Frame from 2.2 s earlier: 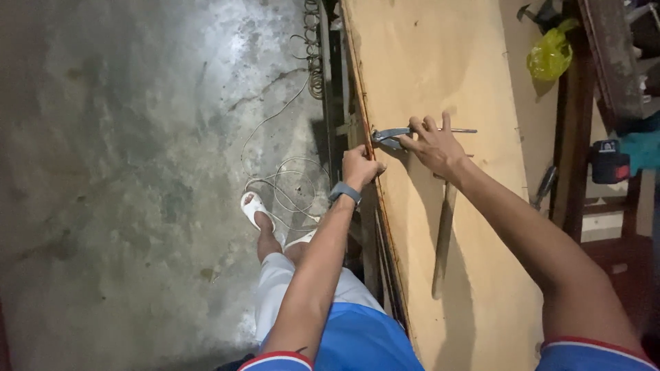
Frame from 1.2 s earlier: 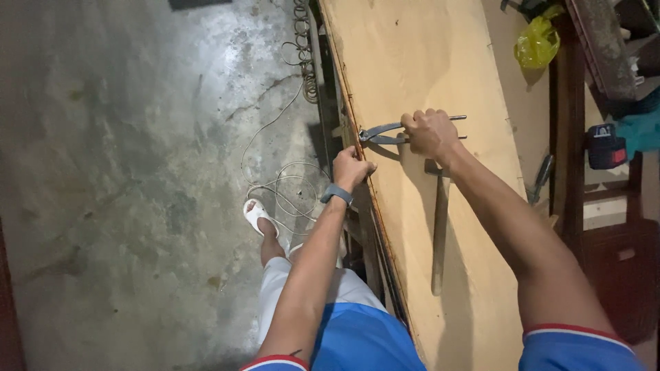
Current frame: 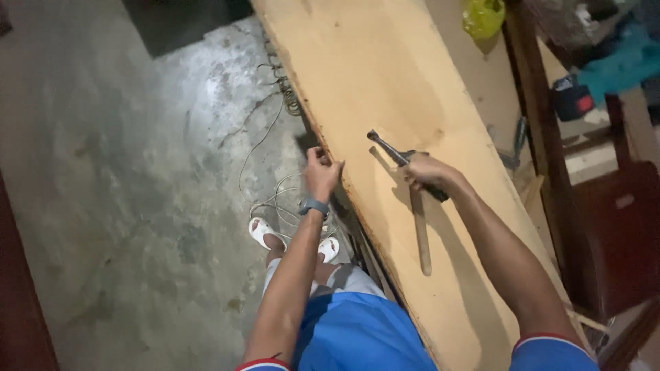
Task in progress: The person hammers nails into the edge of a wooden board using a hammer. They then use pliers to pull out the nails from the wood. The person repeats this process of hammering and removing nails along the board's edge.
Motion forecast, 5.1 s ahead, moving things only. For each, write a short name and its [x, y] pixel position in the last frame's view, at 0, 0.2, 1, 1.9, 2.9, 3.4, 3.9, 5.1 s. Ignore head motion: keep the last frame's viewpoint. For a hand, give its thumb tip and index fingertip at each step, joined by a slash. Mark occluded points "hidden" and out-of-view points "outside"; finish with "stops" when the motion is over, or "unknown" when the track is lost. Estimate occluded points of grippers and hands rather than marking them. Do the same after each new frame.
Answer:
dark metal pincer pliers: [402, 161] [414, 183] [430, 229] [490, 275] [501, 278] stops
left hand: [342, 162]/[322, 148] [340, 161]/[317, 139] [381, 185]/[378, 177] [398, 161]/[395, 159] [415, 343]/[414, 342] [411, 338]/[411, 337] outside/[433, 357] outside
right hand: [400, 169]/[399, 172] [402, 180]/[399, 182] [430, 245]/[422, 222] [475, 298]/[492, 296] [478, 342]/[506, 336] [457, 338]/[485, 321] [469, 339]/[490, 326] [483, 330]/[501, 328]

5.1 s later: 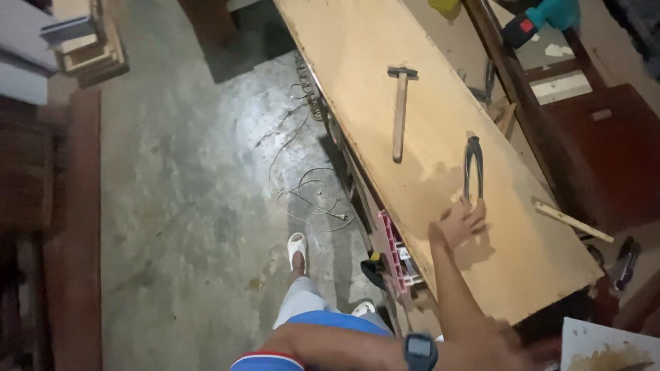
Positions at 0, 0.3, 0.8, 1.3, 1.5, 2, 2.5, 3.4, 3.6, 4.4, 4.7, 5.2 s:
wooden-handled hammer: [400, 113] [400, 113] [387, 107] [338, 88] [341, 97] [337, 96] [345, 93] [330, 94] [352, 86] [334, 60] [329, 62] [329, 70]
left hand: outside/[504, 356] [384, 245]/[386, 222] [327, 101]/[310, 97] [328, 87]/[306, 75] [328, 86]/[308, 74] [334, 92]/[324, 97] stops
right hand: [450, 205]/[463, 195] [397, 138]/[414, 139] [378, 113]/[378, 115] [340, 91]/[332, 99] [333, 104]/[336, 104] [335, 97]/[341, 83] [338, 94]/[346, 81] [329, 99]/[333, 84] [345, 89]/[355, 75] [324, 78]/[332, 59] [325, 83]/[329, 61] [330, 90]/[331, 68]

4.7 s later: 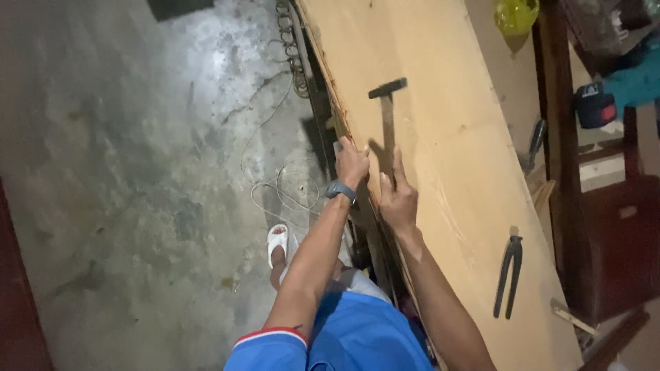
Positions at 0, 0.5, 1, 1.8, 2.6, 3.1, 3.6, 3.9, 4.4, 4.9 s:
wooden-handled hammer: [390, 144] [386, 151] [379, 156] [379, 173] [407, 159] [385, 157] [400, 192] [389, 194] [378, 154] [373, 173]
left hand: [364, 149]/[351, 143] [364, 148]/[352, 145] [362, 150]/[352, 145] [367, 147]/[352, 144] [365, 146]/[352, 145] [367, 146]/[351, 144] [340, 102]/[341, 111] [343, 89]/[333, 90] stops
right hand: [383, 178]/[394, 149] [385, 182]/[393, 156] [383, 181]/[386, 155] [382, 183]/[386, 164] [399, 173]/[414, 144] [377, 184]/[395, 158] [396, 201]/[407, 179] [383, 206]/[390, 186] [370, 167]/[370, 170] [357, 184]/[368, 182]

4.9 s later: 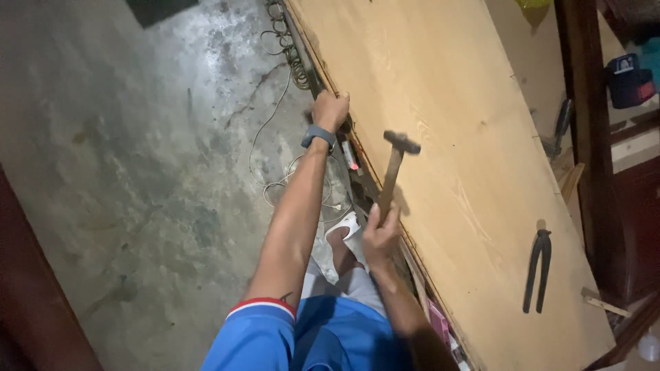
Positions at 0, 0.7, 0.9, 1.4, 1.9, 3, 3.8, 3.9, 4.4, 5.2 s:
wooden-handled hammer: [388, 192] [362, 185] [357, 187] [357, 178] [367, 189] [417, 183] [440, 194] [454, 197] [443, 205] [439, 193]
left hand: [348, 94]/[336, 97] [349, 94]/[337, 96] [347, 94]/[338, 97] [343, 98]/[337, 100] [347, 97]/[338, 100] [345, 95]/[337, 97] [347, 112]/[335, 114] [357, 141]/[344, 131] [365, 154]/[347, 137] [369, 154]/[352, 154]
right hand: [372, 206]/[383, 200] [342, 191]/[352, 191] [343, 195]/[348, 192] [338, 187]/[346, 187] [350, 194]/[351, 189] [409, 173]/[402, 182] [437, 212]/[446, 192] [447, 212]/[461, 195] [440, 214]/[453, 194] [524, 253]/[553, 256]

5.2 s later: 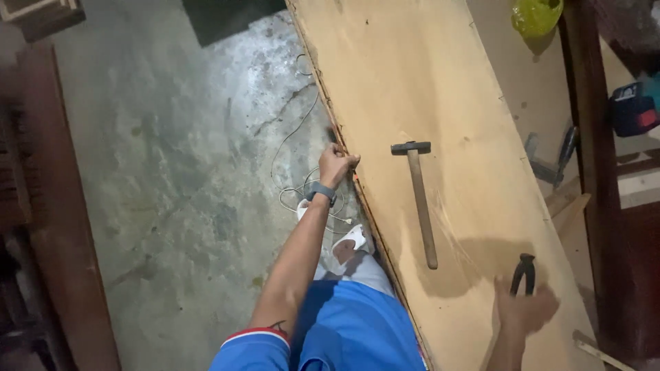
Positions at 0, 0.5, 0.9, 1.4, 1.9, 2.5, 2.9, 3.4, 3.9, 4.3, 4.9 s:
dark metal pincer pliers: [523, 285] [509, 300] [434, 174] [384, 126] [379, 119] [376, 113] [379, 117] [382, 119] [382, 126] [392, 117] [466, 209]
left hand: [356, 158]/[341, 157] [357, 159]/[346, 154] [359, 160]/[346, 155] [360, 157]/[347, 152] [358, 155]/[347, 149] [357, 155]/[344, 150] [351, 150]/[344, 145] [326, 116]/[341, 122] [324, 121]/[339, 123] [331, 122]/[342, 126] [339, 135]/[339, 133]
right hand: [501, 273]/[534, 281] [494, 315]/[503, 310] [442, 196]/[428, 179] [398, 137]/[373, 127] [388, 123]/[372, 117] [373, 117]/[364, 111] [375, 121]/[370, 110] [380, 121]/[371, 110] [380, 126]/[376, 118] [388, 127]/[389, 117] [451, 218]/[452, 212]

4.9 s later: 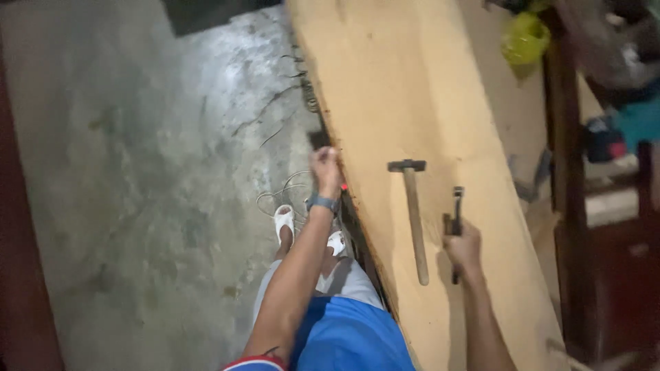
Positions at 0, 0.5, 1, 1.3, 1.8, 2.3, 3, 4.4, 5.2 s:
dark metal pincer pliers: [457, 229] [411, 257] [408, 355] outside outside outside outside [307, 211] [312, 208]
left hand: [332, 148]/[330, 146] [417, 192]/[442, 206] [414, 295]/[428, 314] [387, 338]/[400, 345] [403, 361]/outside [399, 366]/outside [335, 217]/[336, 207] [290, 186]/[296, 178] [287, 190]/[294, 185]
right hand: [444, 238]/[444, 232] [401, 270]/[404, 259] outside/[409, 359] outside outside outside outside/[442, 362] [282, 221]/[315, 189] [294, 216]/[307, 214]

